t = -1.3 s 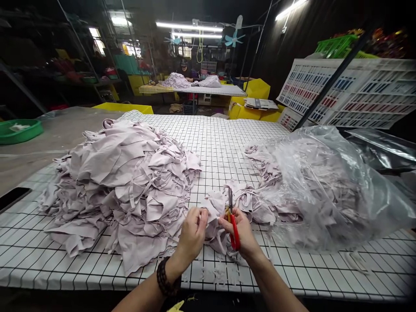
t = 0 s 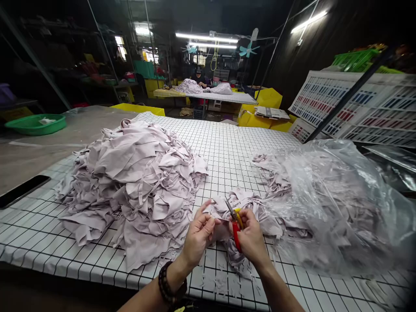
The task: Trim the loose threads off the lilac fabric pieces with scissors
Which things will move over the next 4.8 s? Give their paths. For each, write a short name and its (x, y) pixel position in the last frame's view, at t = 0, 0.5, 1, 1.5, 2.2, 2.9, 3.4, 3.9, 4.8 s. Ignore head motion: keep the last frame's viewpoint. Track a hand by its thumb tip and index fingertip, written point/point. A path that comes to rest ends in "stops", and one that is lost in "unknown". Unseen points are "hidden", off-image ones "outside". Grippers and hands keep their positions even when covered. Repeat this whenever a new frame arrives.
red and yellow scissors: (235, 222) (245, 239) (239, 239) (239, 240) (238, 242) (237, 227) (219, 221) (236, 224) (221, 253)
lilac fabric piece: (220, 221) (225, 228) (224, 230) (222, 231) (221, 232) (205, 227) (189, 237) (190, 217) (202, 228)
left hand: (214, 218)/(221, 223) (220, 226)/(223, 233) (220, 228)/(222, 237) (220, 230)/(222, 239) (219, 231)/(224, 239) (180, 221)/(185, 226) (164, 224)/(160, 235) (195, 170)/(186, 179) (209, 240)/(211, 246)
right hand: (228, 223)/(235, 219) (238, 247)/(250, 237) (233, 247)/(246, 238) (233, 246)/(246, 238) (234, 246)/(248, 243) (231, 234)/(236, 224) (216, 224)/(220, 218) (227, 232)/(233, 222) (212, 259)/(223, 251)

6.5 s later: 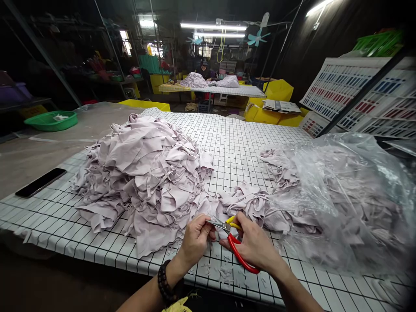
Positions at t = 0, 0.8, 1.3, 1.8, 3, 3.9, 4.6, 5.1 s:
red and yellow scissors: (231, 232) (231, 235) (239, 236) (253, 197) (278, 227) (223, 220) (253, 222) (224, 216)
lilac fabric piece: (208, 212) (208, 213) (210, 212) (156, 134) (144, 154) stops
lilac fabric piece: hidden hidden hidden (229, 217) (240, 218) (221, 228) (226, 226) (228, 237)
left hand: (212, 223)/(216, 229) (215, 224)/(216, 232) (212, 216)/(214, 222) (187, 123)/(176, 125) (241, 203)/(240, 206) (219, 235)/(225, 236) (218, 227)/(221, 237) (228, 247)/(228, 260)
right hand: (225, 240)/(236, 229) (225, 239)/(239, 236) (230, 238)/(243, 235) (255, 201)/(257, 197) (263, 221)/(270, 216) (225, 241)/(216, 219) (246, 225)/(251, 218) (226, 225)/(222, 215)

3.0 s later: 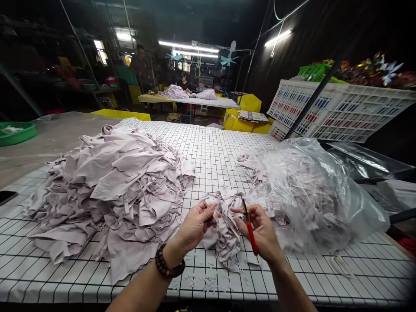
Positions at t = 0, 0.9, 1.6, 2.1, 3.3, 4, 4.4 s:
red and yellow scissors: (248, 223) (203, 225) (230, 222) (205, 221) (204, 206) (233, 218) (229, 224)
lilac fabric piece: (220, 221) (202, 234) (208, 231) (210, 242) (202, 231) (207, 234) (211, 235)
left hand: (216, 205)/(217, 208) (195, 238)/(202, 238) (197, 231)/(201, 241) (207, 250)/(208, 263) (186, 249)/(196, 258) (203, 237)/(210, 245) (197, 233)/(203, 239)
right hand: (236, 220)/(242, 214) (205, 245)/(197, 225) (224, 226)/(228, 219) (207, 230)/(203, 220) (202, 218)/(202, 205) (230, 222)/(236, 216) (226, 228)/(231, 224)

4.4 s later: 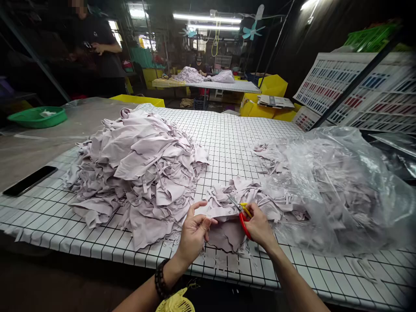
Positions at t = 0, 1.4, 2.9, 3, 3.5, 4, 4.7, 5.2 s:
red and yellow scissors: (242, 213) (232, 229) hidden hidden hidden (284, 190) (242, 200) (229, 205)
lilac fabric piece: (222, 221) (210, 221) (200, 213) (201, 209) (216, 203) (232, 196) (207, 212) (202, 206)
left hand: (211, 218)/(217, 224) (218, 219)/(218, 226) (199, 210)/(206, 216) (197, 209)/(203, 215) unknown
right hand: (239, 216)/(245, 213) (231, 233)/(240, 229) unknown

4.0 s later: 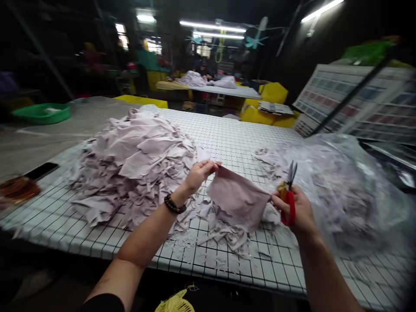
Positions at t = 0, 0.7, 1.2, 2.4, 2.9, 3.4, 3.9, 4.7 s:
red and yellow scissors: (288, 192) (246, 202) (233, 206) (217, 229) (208, 224) (234, 207) (250, 214) (241, 225)
lilac fabric piece: (237, 198) (211, 213) (207, 206) (202, 210) (196, 212) (206, 210) (226, 213) (217, 210)
left hand: (216, 163)/(219, 169) (188, 182)/(188, 182) (216, 215)/(226, 230) (197, 237)/(200, 237) (182, 237)/(182, 232) (199, 232)/(201, 240) (219, 207)/(222, 213) (225, 213)/(224, 223)
right hand: (274, 193)/(282, 189) (237, 211)/(243, 203) (229, 213)/(234, 206) (213, 234)/(216, 227) (213, 230)/(213, 223) (234, 212)/(238, 204) (245, 217)/(251, 213) (238, 234)/(248, 225)

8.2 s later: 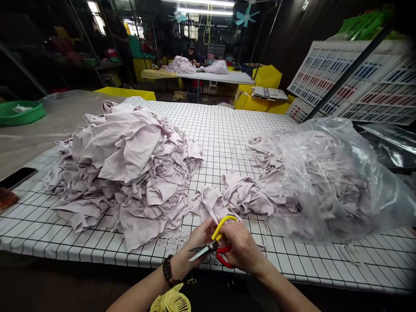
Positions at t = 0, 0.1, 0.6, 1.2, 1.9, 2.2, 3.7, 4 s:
red and yellow scissors: (214, 245) (213, 249) (216, 204) (233, 170) (245, 216) (236, 223) hidden (228, 190)
lilac fabric piece: (212, 208) (209, 208) (209, 217) (212, 191) (218, 219) (217, 220) (205, 213) (203, 196)
left hand: (215, 219)/(221, 223) (212, 218)/(219, 217) (208, 221)/(210, 219) (198, 189)/(204, 188) (212, 208)/(218, 215) (215, 211)/(218, 222) (194, 195)/(200, 197) (181, 176)/(189, 176)
right hand: (225, 240)/(220, 238) (225, 245)/(219, 243) (215, 212)/(215, 205) (223, 176)/(231, 167) (233, 215)/(241, 212) (235, 229)/(243, 223) unknown

